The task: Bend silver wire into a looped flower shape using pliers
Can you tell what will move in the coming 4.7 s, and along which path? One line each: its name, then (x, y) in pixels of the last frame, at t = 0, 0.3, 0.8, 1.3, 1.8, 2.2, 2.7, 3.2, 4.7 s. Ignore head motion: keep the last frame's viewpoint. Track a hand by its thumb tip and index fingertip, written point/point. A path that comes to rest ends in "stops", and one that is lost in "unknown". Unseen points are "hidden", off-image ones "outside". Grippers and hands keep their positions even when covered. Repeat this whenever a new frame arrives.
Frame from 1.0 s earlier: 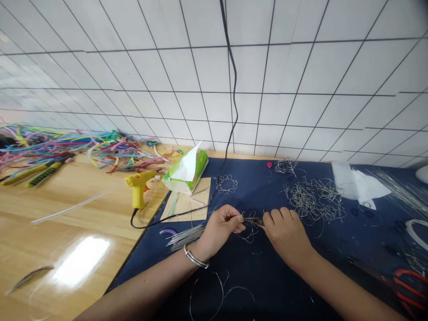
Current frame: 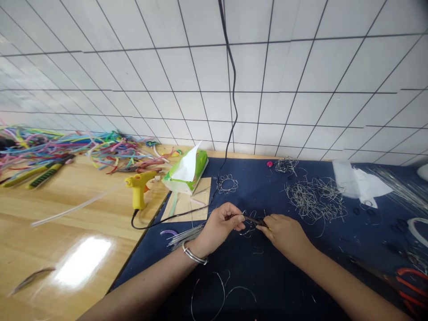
needle-nose pliers with yellow handles: (259, 222) (260, 222) (259, 222) (259, 221) (258, 220) (258, 221) (260, 221) (260, 220) (268, 214)
left hand: (244, 216)/(241, 217) (244, 215)/(245, 219) (245, 219)/(243, 223) (245, 219)/(243, 223) (242, 221)/(242, 225) (244, 218)/(244, 222) (244, 216)/(244, 221) (245, 217)/(247, 223) (243, 216)/(242, 217)
right hand: (261, 226)/(268, 228) (262, 225)/(269, 228) (261, 225)/(267, 227) (264, 224)/(268, 223) (263, 224)/(267, 221) (264, 224)/(268, 225) (265, 224)/(270, 225) (267, 223)/(271, 224) (270, 218)/(277, 219)

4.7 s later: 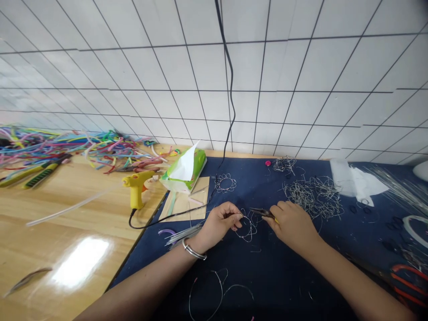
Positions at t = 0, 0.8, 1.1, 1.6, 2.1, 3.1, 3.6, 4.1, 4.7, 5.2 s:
needle-nose pliers with yellow handles: (265, 213) (275, 223) (274, 217) (267, 213) (265, 215) (258, 214) stops
right hand: (268, 217)/(275, 218) (276, 225)/(287, 229) (273, 221)/(284, 222) (266, 218)/(279, 219) (264, 217)/(275, 221) (264, 218)/(270, 221) stops

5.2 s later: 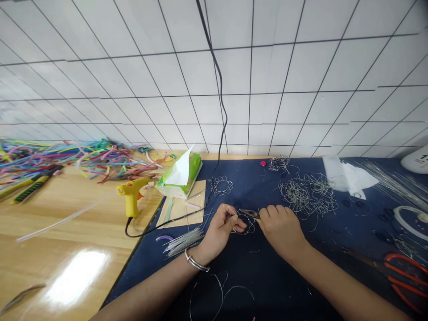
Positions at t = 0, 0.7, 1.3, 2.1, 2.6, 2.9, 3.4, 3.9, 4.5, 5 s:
needle-nose pliers with yellow handles: (254, 214) (257, 216) (257, 219) (257, 216) (256, 220) stops
looped silver wire flower: (247, 224) (245, 226) (244, 227) (245, 232) (245, 234) (244, 233) (243, 234) (244, 234) (243, 234) (244, 230)

